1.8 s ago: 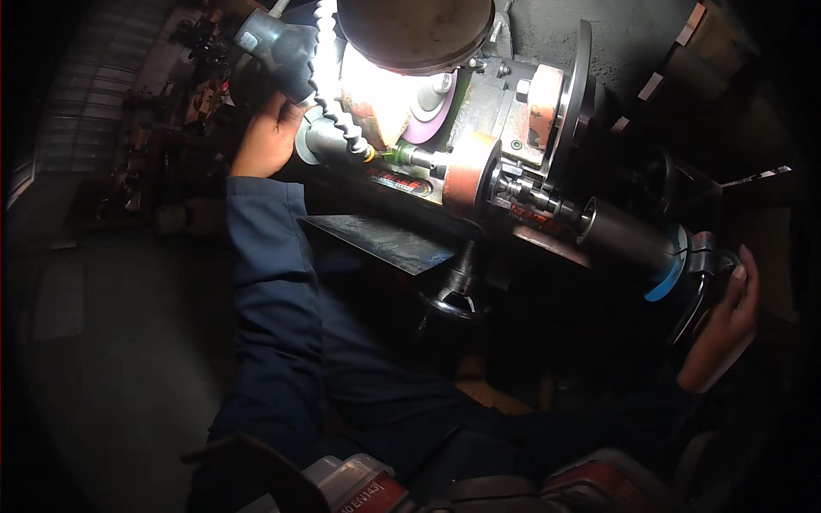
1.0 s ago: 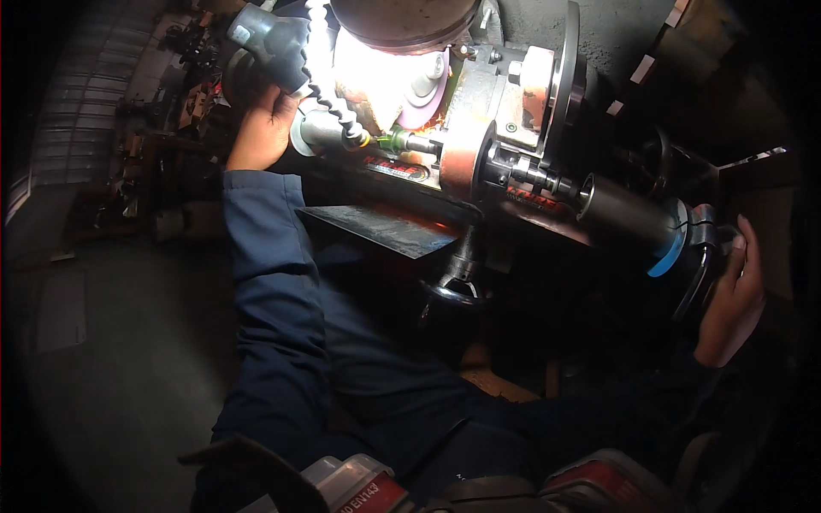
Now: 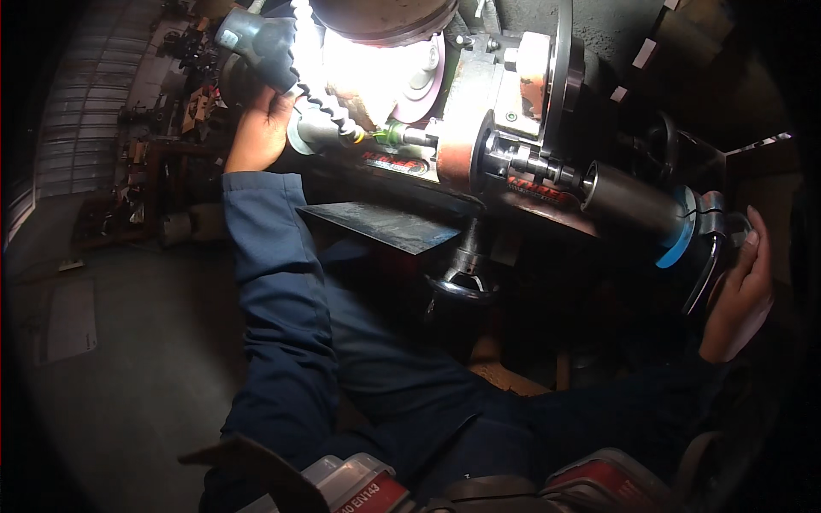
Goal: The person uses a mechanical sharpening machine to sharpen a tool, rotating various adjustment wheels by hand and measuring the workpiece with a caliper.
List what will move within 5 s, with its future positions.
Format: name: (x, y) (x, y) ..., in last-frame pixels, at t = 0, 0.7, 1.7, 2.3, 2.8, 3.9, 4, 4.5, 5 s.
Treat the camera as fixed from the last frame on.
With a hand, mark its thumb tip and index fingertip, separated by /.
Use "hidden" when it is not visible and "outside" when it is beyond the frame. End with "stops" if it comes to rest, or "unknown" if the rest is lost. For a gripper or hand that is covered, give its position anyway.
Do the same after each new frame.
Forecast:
chrome spindle handwheel: (731, 246) (737, 247) (730, 264) (732, 268) (733, 261) (740, 254) (738, 260) (733, 268) (739, 269)
left hand: (293, 93)/(291, 89) (293, 90)/(293, 81) (291, 93)/(292, 81) (291, 92)/(292, 81) (283, 92)/(283, 89) (288, 91)/(286, 97) (290, 89)/(288, 96) (279, 107)/(276, 107) (245, 122)/(243, 115)
right hand: (754, 233)/(750, 211) (746, 202)/(745, 197) (744, 209)/(736, 202) (732, 193)/(725, 199) (736, 204)/(729, 200) (735, 293)/(746, 272) (723, 291)/(742, 282) (727, 295)/(753, 286) (734, 301)/(758, 280)

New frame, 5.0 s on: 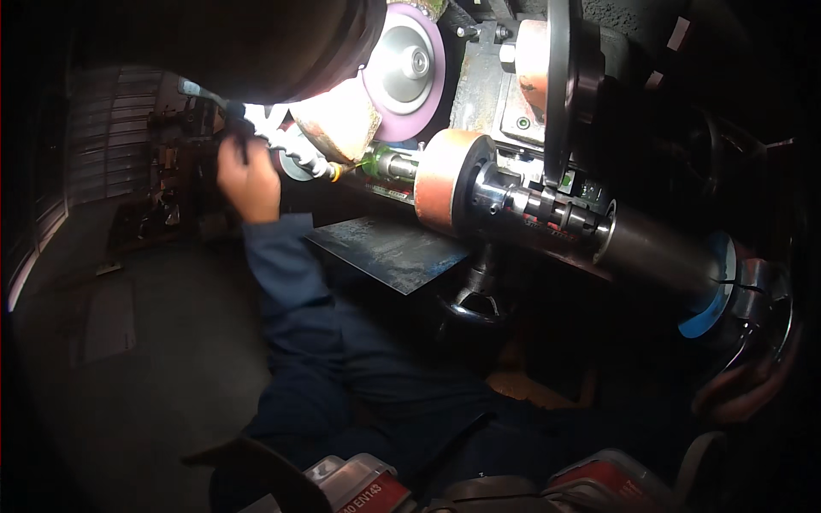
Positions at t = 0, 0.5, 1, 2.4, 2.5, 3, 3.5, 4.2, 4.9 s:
chrome spindle handwheel: (772, 321) (765, 317) (766, 320) (769, 325) (770, 321) (771, 311) (771, 294) (773, 315) (776, 302)
left hand: (241, 150)/(240, 141) (507, 339)/(477, 262) (507, 315)/(488, 281) (437, 257)/(438, 258) (355, 251)/(359, 252) (274, 117)/(273, 107) (274, 117)/(275, 108) (281, 116)/(281, 106) (279, 116)/(275, 97)

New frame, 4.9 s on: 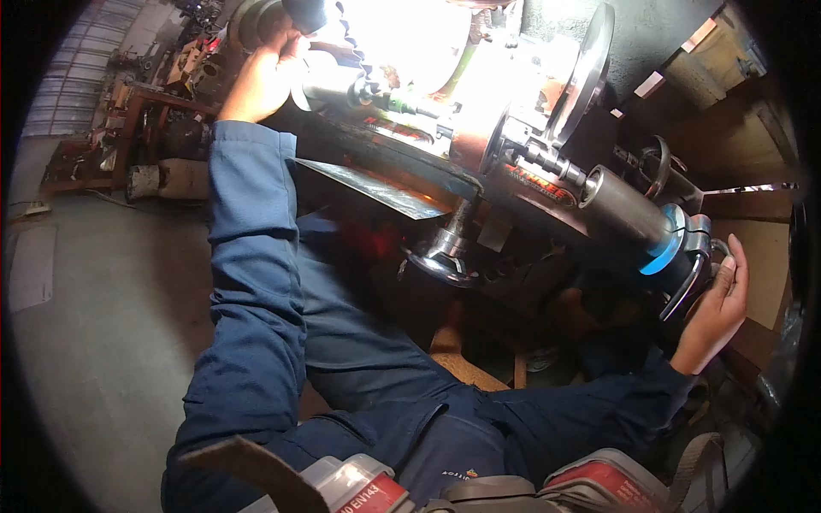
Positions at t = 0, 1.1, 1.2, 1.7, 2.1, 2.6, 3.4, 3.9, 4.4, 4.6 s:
left hand: (303, 43)/(301, 28) (300, 43)/(299, 35) (301, 44)/(302, 35) (297, 44)/(297, 41) (300, 43)/(299, 41) (301, 42)/(295, 49) (296, 47)/(290, 52) (297, 44)/(299, 37) stops
right hand: (733, 257)/(731, 238) (733, 279)/(736, 256) (732, 285)/(735, 262) (732, 260)/(732, 239) (730, 239)/(727, 230) (728, 283)/(731, 258) (728, 239)/(726, 234) (727, 233)/(723, 227) (724, 291)/(738, 266) (727, 289)/(737, 265)

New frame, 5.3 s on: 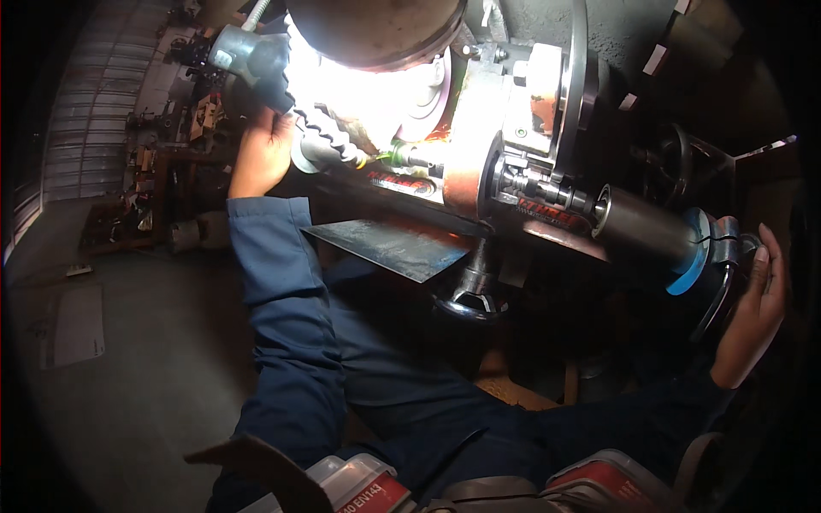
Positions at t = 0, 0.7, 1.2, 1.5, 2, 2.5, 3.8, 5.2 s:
chrome spindle handwheel: (745, 263) (744, 271) (742, 263) (740, 261) (742, 268) (744, 266) (753, 272) (760, 277)
left hand: (288, 118)/(285, 111) (289, 117)/(286, 101) (289, 120)/(284, 105) (290, 115)/(287, 100) (294, 116)/(290, 104) (295, 104)/(295, 97) (306, 100)/(300, 87) (282, 117)/(273, 113)
right hand: (765, 247)/(763, 225) (763, 277)/(765, 252) (763, 246)/(761, 228) (761, 228)/(760, 217) (764, 263)/(764, 236) (763, 292)/(774, 257) (760, 293)/(779, 272) (761, 295)/(776, 269)

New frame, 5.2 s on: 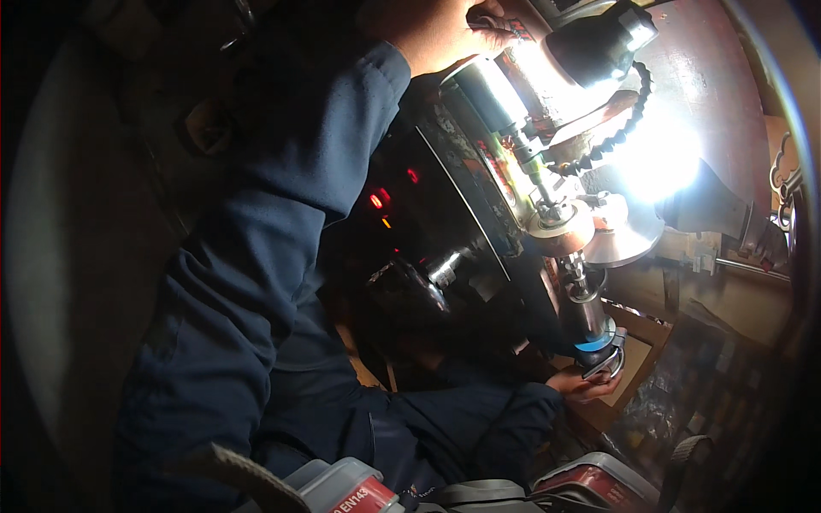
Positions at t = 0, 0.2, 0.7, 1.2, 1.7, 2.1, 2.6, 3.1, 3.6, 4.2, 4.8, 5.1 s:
right hand: (609, 373)/(618, 366) (594, 368)/(611, 372) (594, 363)/(615, 371) (617, 369)/(628, 359) (622, 351)/(626, 340) (620, 356)/(624, 347) (621, 364)/(630, 353) (621, 347)/(621, 336) (615, 336)/(606, 333) (624, 357)/(628, 346) (618, 336)/(610, 332) (616, 332)/(607, 333)

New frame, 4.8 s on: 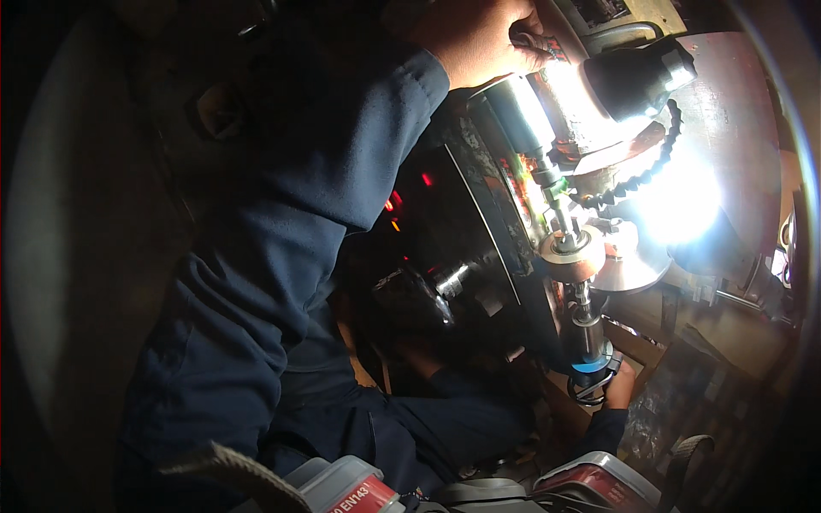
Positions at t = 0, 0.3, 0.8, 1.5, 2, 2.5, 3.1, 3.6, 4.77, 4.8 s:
left hand: (549, 44)/(524, 16) (540, 45)/(524, 23) (534, 36)/(518, 16) (535, 37)/(525, 18) (530, 30)/(530, 21) (540, 43)/(525, 21) (525, 45)/(516, 22) (509, 31)/(505, 12) (502, 23)/(498, 5) (500, 22)/(496, 4)
right hand: (614, 358)/(606, 353) (612, 354)/(603, 354) (615, 367)/(615, 360) (613, 353)/(604, 357) (604, 355)/(599, 358) (615, 362)/(611, 356) (590, 392)/(607, 397) (614, 377)/(617, 366) (603, 391)/(608, 381) (599, 393)/(605, 384)

